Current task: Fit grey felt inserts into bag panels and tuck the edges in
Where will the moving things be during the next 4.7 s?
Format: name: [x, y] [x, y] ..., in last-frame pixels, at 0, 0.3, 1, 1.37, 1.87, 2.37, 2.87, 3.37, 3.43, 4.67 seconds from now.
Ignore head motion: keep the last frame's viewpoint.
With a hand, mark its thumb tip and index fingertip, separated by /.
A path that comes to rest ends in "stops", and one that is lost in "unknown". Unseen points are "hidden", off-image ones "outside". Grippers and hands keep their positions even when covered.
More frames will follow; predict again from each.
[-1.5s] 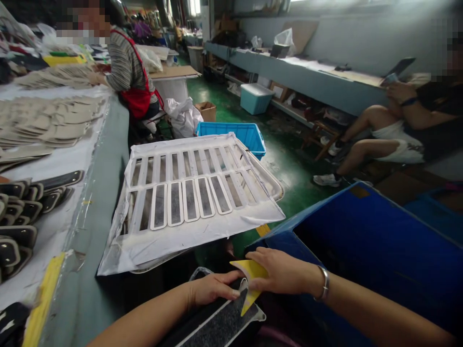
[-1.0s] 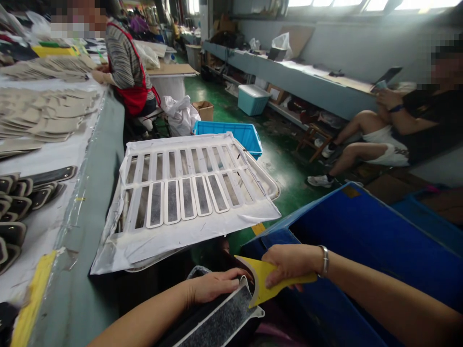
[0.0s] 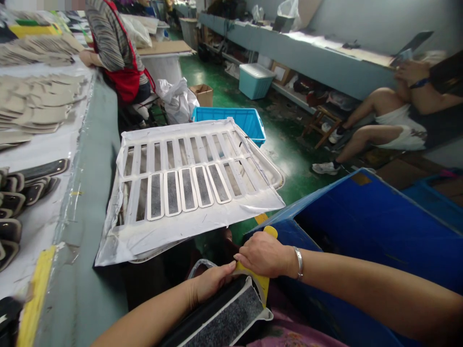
yellow plastic scraper: [262, 264] [264, 269] [266, 271] [266, 268] [265, 268] [264, 265] [262, 258] [247, 254] [246, 254] [318, 315]
black bag with grey felt insert: [221, 318] [222, 319] [222, 319] [224, 320] [222, 320] [221, 320] [215, 320] [215, 319] [215, 319] [210, 343]
left hand: [238, 262]/[257, 273] [238, 262]/[257, 274] [241, 266]/[257, 280] [240, 269]/[252, 287] [240, 268]/[244, 283] [242, 275]/[248, 271] [244, 278]/[250, 268] [243, 272]/[241, 280] [242, 272]/[240, 281] outside/[236, 271]
right hand: [236, 258]/[249, 260] [240, 258]/[251, 263] [242, 260]/[252, 265] [241, 262]/[252, 264] [241, 263]/[252, 266] [240, 266]/[251, 265] [241, 263]/[251, 259] [230, 265]/[239, 259] [229, 266]/[238, 259] [299, 301]/[293, 306]

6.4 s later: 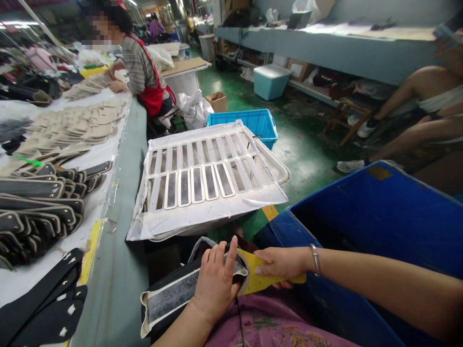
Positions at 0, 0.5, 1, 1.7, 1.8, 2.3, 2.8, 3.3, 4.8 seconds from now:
yellow plastic scraper: [266, 271] [265, 271] [263, 277] [262, 278] [261, 274] [258, 267] [285, 256] [254, 245] [177, 280]
black bag with grey felt insert: [192, 289] [191, 287] [189, 290] [188, 288] [189, 289] [190, 289] [190, 293] [188, 292] [181, 304]
left hand: [232, 278]/[235, 239] [233, 278]/[236, 239] [228, 281]/[238, 243] [255, 297]/[229, 242] [255, 295]/[229, 242] [248, 286]/[233, 238] [238, 285]/[220, 246] [234, 283]/[224, 247] [89, 331]/[121, 294]
right hand: [257, 273]/[261, 275] [254, 272]/[259, 276] [251, 275]/[255, 278] [245, 274]/[253, 280] [248, 274]/[254, 278] [244, 267]/[251, 274] [263, 257]/[260, 250] [241, 240]/[239, 238] [167, 291]/[175, 276]

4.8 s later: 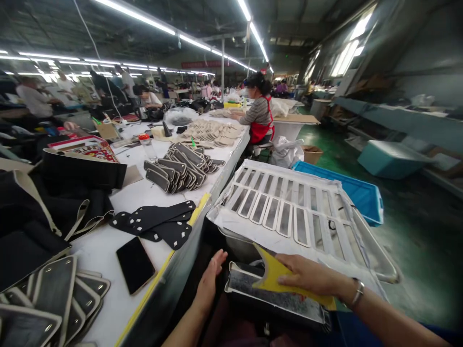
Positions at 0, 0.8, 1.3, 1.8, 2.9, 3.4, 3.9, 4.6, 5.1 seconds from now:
yellow plastic scraper: [287, 280] [236, 252] [240, 257] [237, 250] [303, 301] outside [227, 333] [227, 326] [229, 324]
black bag with grey felt insert: [275, 301] [271, 295] [274, 295] [274, 295] [263, 294] [275, 303] [273, 298] [276, 295] [279, 296]
left hand: [213, 260]/[222, 253] [207, 265]/[236, 268] [212, 264]/[236, 268] [217, 273]/[224, 273] [231, 264]/[236, 265] [231, 271]/[237, 266] [212, 263]/[234, 262] [222, 260]/[237, 262] [228, 257]/[237, 263]
right hand: [280, 280]/[278, 275] [220, 253]/[230, 255] [224, 255]/[233, 259] [219, 257]/[229, 256] [294, 285]/[293, 292] [250, 326]/[245, 323] [231, 311]/[231, 303] [234, 301]/[220, 306] [238, 299]/[224, 303]

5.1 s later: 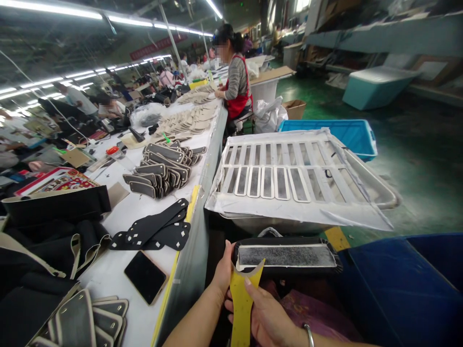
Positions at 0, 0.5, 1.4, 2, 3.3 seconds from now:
yellow plastic scraper: [242, 303] [247, 299] [252, 298] [252, 298] [242, 247]
black bag with grey felt insert: [287, 259] [289, 256] [292, 257] [291, 258] [281, 272]
left hand: [228, 241]/[241, 242] [234, 239]/[247, 248] [240, 238]/[249, 250] [243, 239]/[243, 247] [229, 273]/[228, 249]
right hand: [244, 278]/[235, 285] [250, 276]/[238, 282] [252, 274]/[243, 280] [252, 274]/[242, 278] [229, 242]/[229, 237]

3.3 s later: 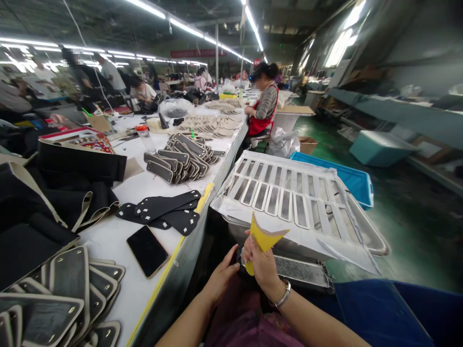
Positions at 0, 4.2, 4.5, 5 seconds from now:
yellow plastic scraper: [260, 243] [246, 218] [303, 209] [345, 259]
black bag with grey felt insert: [288, 276] [285, 272] [281, 268] [287, 271]
left hand: [239, 264]/[238, 245] [242, 256]/[242, 243] [248, 242]/[250, 241] [258, 245]/[256, 243]
right hand: [251, 235]/[247, 233] [239, 215]/[239, 218] [296, 202]/[291, 204] [339, 249]/[348, 247]

